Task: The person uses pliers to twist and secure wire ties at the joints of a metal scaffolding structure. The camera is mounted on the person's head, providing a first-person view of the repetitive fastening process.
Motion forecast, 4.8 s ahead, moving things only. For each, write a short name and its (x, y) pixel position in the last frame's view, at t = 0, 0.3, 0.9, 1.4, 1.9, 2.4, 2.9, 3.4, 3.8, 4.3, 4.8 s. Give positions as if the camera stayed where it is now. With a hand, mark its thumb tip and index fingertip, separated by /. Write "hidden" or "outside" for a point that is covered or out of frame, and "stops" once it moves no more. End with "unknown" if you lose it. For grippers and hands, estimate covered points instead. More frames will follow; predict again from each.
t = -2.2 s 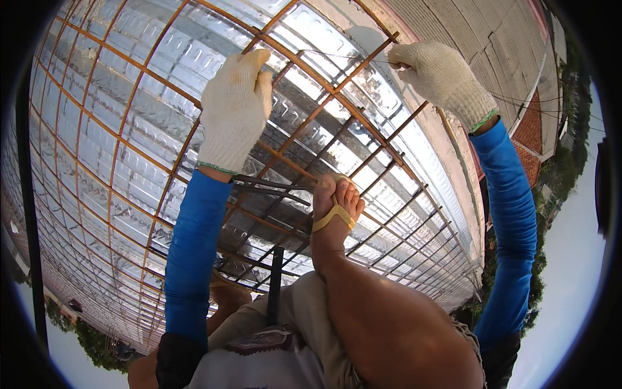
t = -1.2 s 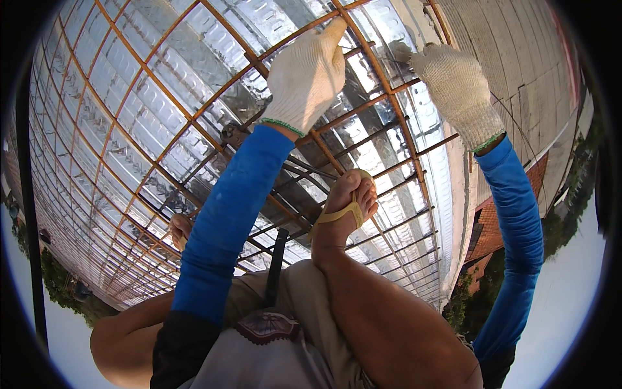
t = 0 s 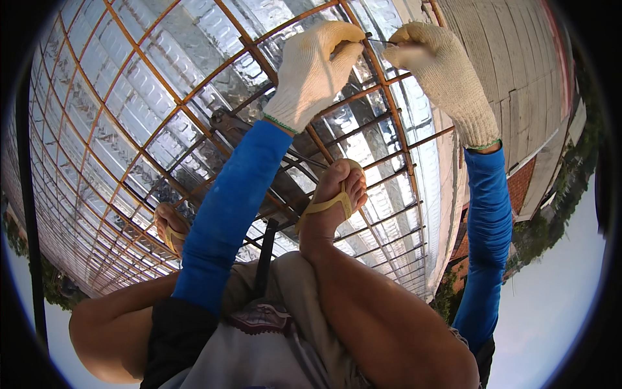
bunch of thin tie wire: (387, 42) (384, 43) (381, 38) (377, 29) (408, 16) (439, 6) (439, 25) (446, 35) (429, 15) (450, 38) hidden
left hand: (361, 46)/(358, 36) (368, 39)/(366, 31) (373, 38)/(376, 33) (380, 37)/(385, 16) (382, 37)/(384, 18) (381, 33)/(382, 18) (402, 11)/(401, 2) outside (329, 1)/outside (284, 16)/(284, 13) (266, 90)/(262, 84)
right hand: (386, 54)/(396, 45) (388, 52)/(392, 49) (386, 48)/(397, 31) (358, 38)/(371, 23) (358, 39)/(372, 30) (370, 50)/(384, 49) (356, 50)/(376, 48) (356, 32)/(367, 54) (385, 59)/(391, 43) (394, 42)/(383, 31) (392, 43)/(385, 34)

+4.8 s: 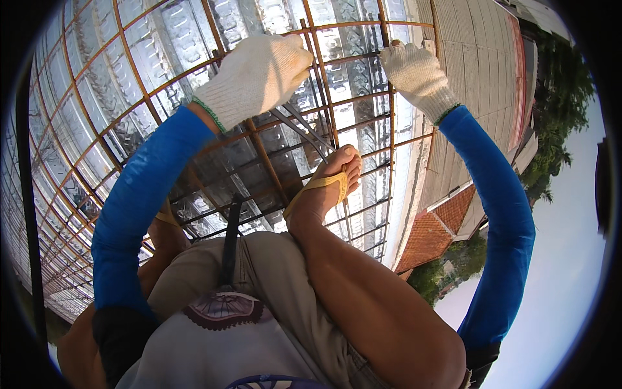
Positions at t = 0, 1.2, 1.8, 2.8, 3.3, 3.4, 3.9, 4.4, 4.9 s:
long-handled steel pliers: (292, 118) (286, 106) (392, 112) (421, 92) (418, 94) (417, 91) (417, 90) (413, 85) (417, 85)
left hand: (303, 71)/(296, 65) (322, 114)/(321, 130) (411, 132)/(406, 154) (415, 100)/(425, 120) (413, 97)/(422, 114) (411, 101)/(418, 108) (418, 96)/(423, 111) (408, 97)/(415, 104) (416, 98)/(417, 108)
right hand: (398, 63)/(394, 55) (383, 56)/(396, 57) (398, 162)/(401, 130) (439, 117)/(438, 106) (436, 112)/(434, 106) (437, 111)/(435, 104) (430, 105)/(433, 98) (420, 118)/(430, 102) (433, 119)/(442, 98)

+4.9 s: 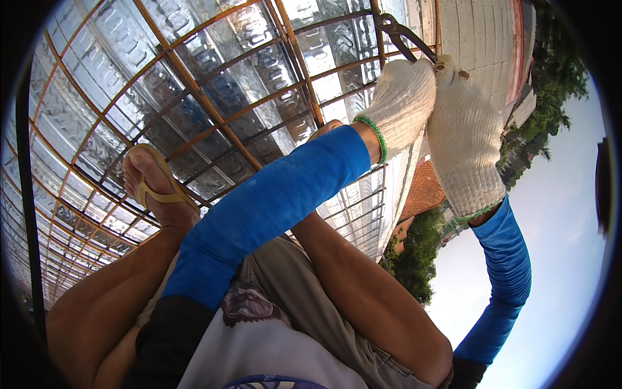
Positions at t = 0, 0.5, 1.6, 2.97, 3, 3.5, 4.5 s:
long-handled steel pliers: (416, 51) (428, 51) (423, 58) (430, 50) (431, 54) (430, 53) (427, 57)
bunch of thin tie wire: hidden hidden (475, 159) (500, 141) (498, 150) (490, 195) (514, 162)
left hand: (415, 68)/(417, 77) (404, 36)/(409, 45) (496, 192)/(486, 202) (412, 20)/(428, 38) (410, 20)/(427, 36) (411, 14)/(421, 26) (378, 27)/(379, 16)
right hand: (436, 94)/(447, 70) (453, 88)/(464, 69) (442, 110)/(449, 99) (461, 85)/(467, 95) (460, 88)/(464, 97) (461, 101)/(460, 68) (455, 108)/(459, 79)

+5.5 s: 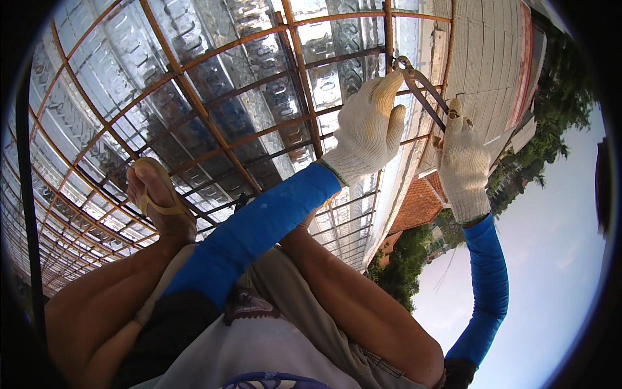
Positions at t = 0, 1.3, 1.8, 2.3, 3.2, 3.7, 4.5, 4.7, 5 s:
long-handled steel pliers: (427, 98) (431, 106) (433, 98) (431, 107) (423, 120) (426, 121) (416, 120) (412, 115) (409, 117)
bunch of thin tie wire: (457, 233) hidden hidden hidden (437, 229) (439, 234) (421, 228) (417, 221) (412, 221)
left hand: (396, 101)/(397, 78) (433, 65)/(437, 69) (430, 60)/(433, 67) (425, 62)/(443, 69) (428, 93)/(439, 97) (430, 92)/(437, 100) (412, 109)/(416, 117) (412, 103)/(411, 111) (412, 105)/(412, 113)
right hand: (446, 131)/(455, 110) (434, 138)/(440, 142) (446, 134)/(452, 121) (452, 143)/(447, 134) (439, 164)/(436, 160) (445, 160)/(437, 148) (438, 168)/(439, 160) (430, 163)/(431, 153) (427, 166)/(424, 156)

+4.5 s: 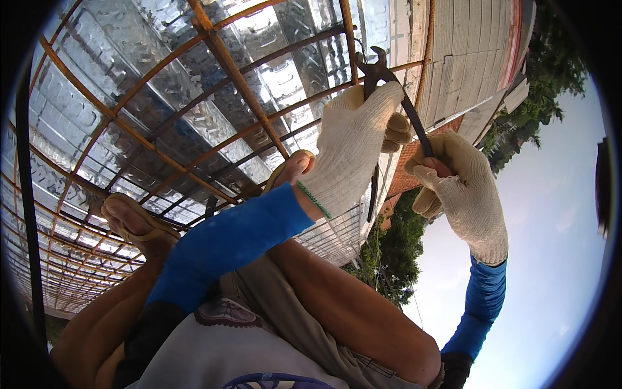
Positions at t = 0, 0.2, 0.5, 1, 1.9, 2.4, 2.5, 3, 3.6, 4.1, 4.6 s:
long-handled steel pliers: (391, 112) (385, 106) (381, 111) (376, 114) (388, 104) (402, 88) (403, 87) (411, 97) (407, 90) stops
bunch of thin tie wire: (398, 238) (395, 230) (388, 231) (383, 249) (419, 265) (486, 212) (485, 230) (459, 222) (451, 208) (456, 219) (465, 210)
left hand: (385, 99)/(392, 106) (383, 94)/(385, 100) (382, 100)/(385, 105) (356, 101)/(366, 111) (381, 83)/(381, 91) (398, 72)/(404, 87) (405, 70)/(404, 83) (402, 43)/(417, 58) (396, 36)/(410, 55) (393, 30)/(413, 54) (397, 34)/(410, 54)
right hand: (419, 170)/(420, 158) (410, 162)/(411, 148) (406, 169)/(402, 153) (397, 182)/(401, 153) (380, 194)/(405, 150) (408, 145)/(417, 123) (405, 131)/(416, 114) (419, 130)/(416, 124) (419, 135)/(415, 145) (428, 139)/(422, 141) (419, 140)/(417, 142)

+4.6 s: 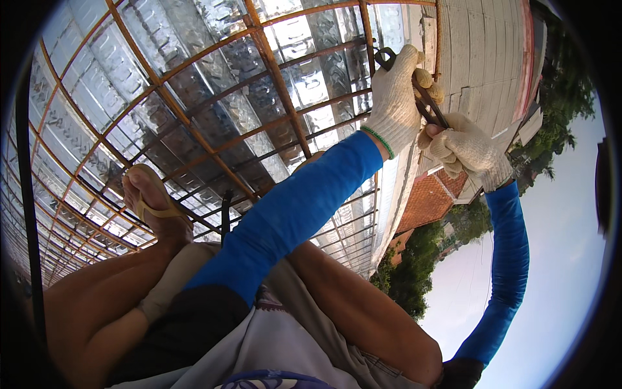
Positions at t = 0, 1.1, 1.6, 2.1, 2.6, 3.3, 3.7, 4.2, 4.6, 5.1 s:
long-handled steel pliers: (422, 97) (423, 97) (421, 99) (422, 98) (420, 104) (412, 107) (423, 155) (394, 153) (366, 143) (360, 127)
bunch of thin tie wire: (476, 209) hidden (470, 213) (473, 212) (459, 214) hidden hidden (393, 215) (390, 216) (389, 187)
left hand: (408, 47)/(420, 65) (412, 46)/(430, 69) (413, 46)/(432, 69) (410, 57)/(417, 74) (412, 54)/(417, 73) (405, 62)/(416, 81) (440, 118)/(431, 132) (428, 109)/(430, 112) (402, 86)/(413, 91) (365, 62)/(382, 60)
right hand: (431, 144)/(429, 146) (435, 128)/(430, 135) (436, 124)/(426, 134) (427, 136)/(427, 137) (424, 136)/(423, 131) (421, 129)/(428, 152) (414, 192)/(416, 189) (374, 231)/(390, 204) (378, 234)/(389, 210) (392, 204)/(386, 192)

